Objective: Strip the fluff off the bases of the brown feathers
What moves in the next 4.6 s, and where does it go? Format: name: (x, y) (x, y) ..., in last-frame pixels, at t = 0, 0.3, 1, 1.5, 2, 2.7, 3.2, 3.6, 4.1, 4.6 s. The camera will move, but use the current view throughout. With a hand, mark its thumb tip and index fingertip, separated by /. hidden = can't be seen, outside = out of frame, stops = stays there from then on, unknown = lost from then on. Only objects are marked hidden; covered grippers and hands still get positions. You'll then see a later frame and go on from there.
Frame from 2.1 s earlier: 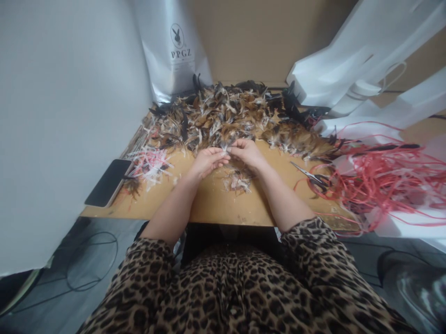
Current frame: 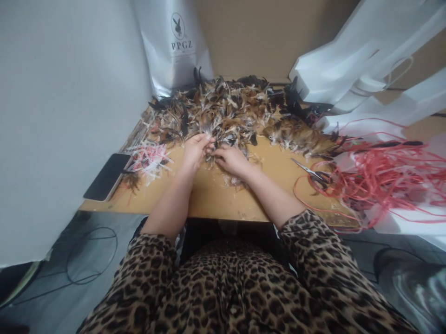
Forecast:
bunch of brown feathers: (207, 125) (205, 124) (206, 126) (219, 135) (223, 133) (221, 136) (222, 135) (222, 134) (205, 125) (203, 126)
brown feather: hidden (222, 146) (223, 141) (229, 138) (225, 136) (223, 138) (223, 137) (223, 137) hidden hidden
left hand: (212, 135)/(210, 138) (211, 134)/(209, 137) (211, 136)/(210, 138) (221, 147)/(221, 146) (226, 146)/(225, 147) (225, 147)/(225, 148) (226, 148)/(225, 149) (225, 146)/(224, 147) (210, 134)/(209, 137) (209, 134)/(207, 137)
right hand: (217, 159)/(211, 155) (223, 156)/(221, 159) (226, 140)/(229, 142) (232, 134)/(236, 136) (224, 139)/(230, 145) (224, 138)/(231, 145) (224, 140)/(230, 147) (225, 140)/(228, 144) (226, 156)/(224, 159) (211, 162)/(208, 162)

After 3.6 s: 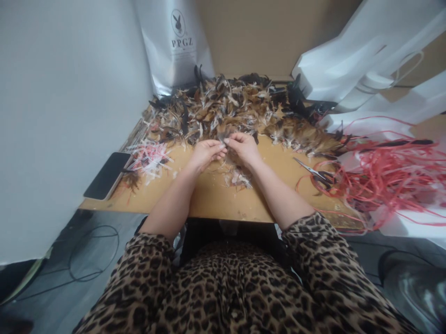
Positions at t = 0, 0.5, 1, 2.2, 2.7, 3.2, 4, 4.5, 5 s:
bunch of brown feathers: (222, 133) (204, 124) (203, 125) (218, 135) (211, 132) (209, 130) (213, 133) (213, 129) (220, 131)
brown feather: hidden hidden hidden hidden hidden (220, 153) (223, 154) (220, 144) (225, 142)
left hand: (225, 145)/(224, 146) (210, 133)/(209, 136) (209, 133)/(207, 136) (220, 147)/(219, 147) (214, 140)/(213, 141) (212, 138)/(211, 139) (217, 143)/(215, 143) (217, 137)/(213, 138) (221, 139)/(218, 141)
right hand: (225, 139)/(229, 142) (226, 155)/(224, 158) (211, 161)/(209, 161) (224, 148)/(225, 148) (223, 155)/(225, 157) (220, 161)/(222, 162) (225, 156)/(228, 156) (220, 142)/(226, 149) (222, 138)/(228, 144)

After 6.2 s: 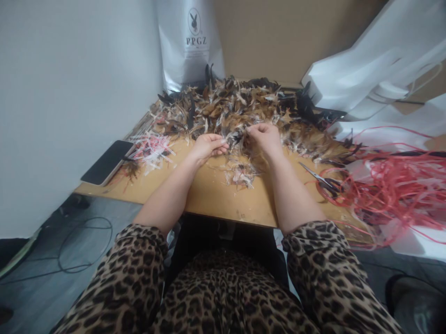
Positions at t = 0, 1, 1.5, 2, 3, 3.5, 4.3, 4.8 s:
dark brown feather: (242, 135) (238, 138) (233, 141) (233, 145) (233, 150) (233, 154) (230, 141) hidden
right hand: (247, 129)/(247, 133) (242, 132)/(244, 138) (234, 130)/(236, 138) (232, 134)/(238, 139) (229, 140)/(233, 140) (228, 140)/(233, 137) (231, 139)/(232, 138) (226, 139)/(229, 143)

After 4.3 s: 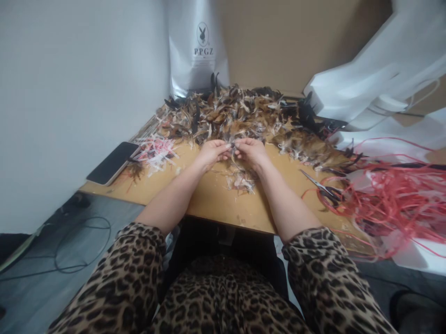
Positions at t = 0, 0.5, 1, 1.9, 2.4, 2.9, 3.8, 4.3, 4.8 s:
bunch of brown feathers: (231, 135) (226, 130) (227, 129) (228, 128) (225, 128) (233, 132) (235, 134) (226, 126) (224, 126)
left hand: (233, 145)/(229, 148) (226, 140)/(225, 142) (228, 140)/(227, 142) (230, 140)/(228, 142) (226, 139)/(225, 139) (229, 146)/(232, 144) (232, 145)/(232, 145) (228, 137)/(227, 140) (226, 137)/(224, 139)
right hand: (234, 145)/(235, 143) (229, 145)/(232, 148) (229, 146)/(231, 149) (228, 148)/(228, 152) (231, 144)/(232, 146) (232, 142)/(234, 143) (232, 139)/(237, 144) (242, 136)/(243, 138) (248, 145)/(247, 148)

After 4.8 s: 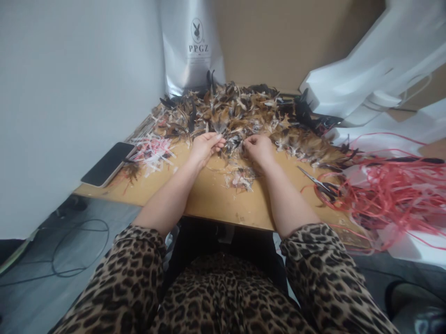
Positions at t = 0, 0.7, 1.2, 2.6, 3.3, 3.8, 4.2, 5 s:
bunch of brown feathers: (221, 124) (223, 127) (226, 130) (227, 131) (227, 133) (223, 130) (223, 130) (230, 134)
brown feather: (239, 146) (237, 138) (232, 137) (229, 135) (228, 136) hidden hidden hidden
brown feather: hidden hidden hidden hidden hidden hidden (241, 145) (233, 135)
left hand: (223, 135)/(221, 138) (225, 140)/(224, 140) (228, 143)/(227, 143) (229, 144)/(229, 145) (230, 148)/(230, 150) (227, 141)/(225, 144) (227, 142)/(226, 144) (232, 148)/(231, 150)
right hand: (245, 143)/(244, 146) (242, 133)/(242, 135) (237, 138)/(235, 134) (230, 137)/(231, 140) (226, 140)/(230, 144) (252, 143)/(255, 146) (241, 144)/(246, 146) (231, 138)/(235, 144)

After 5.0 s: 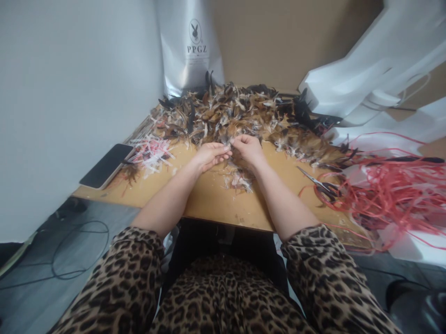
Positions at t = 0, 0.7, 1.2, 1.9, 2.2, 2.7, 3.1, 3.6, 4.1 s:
bunch of brown feathers: (229, 135) (227, 134) (225, 133) (225, 130) (220, 127) (221, 129) (220, 127) stops
long pale feather: hidden hidden hidden hidden hidden hidden (233, 150) (229, 159) (229, 159)
left hand: (231, 148)/(230, 151) (229, 148)/(229, 149) (229, 148)/(228, 150) (226, 142)/(226, 144) (223, 139)/(222, 141) (223, 140)/(223, 143) (222, 140)/(221, 141) stops
right hand: (230, 139)/(234, 144) (228, 141)/(231, 144) (227, 140)/(229, 144) (239, 135)/(239, 138) (244, 147)/(242, 149) (235, 149)/(234, 151) (237, 146)/(237, 147) (238, 152)/(234, 150) (241, 146)/(237, 148)

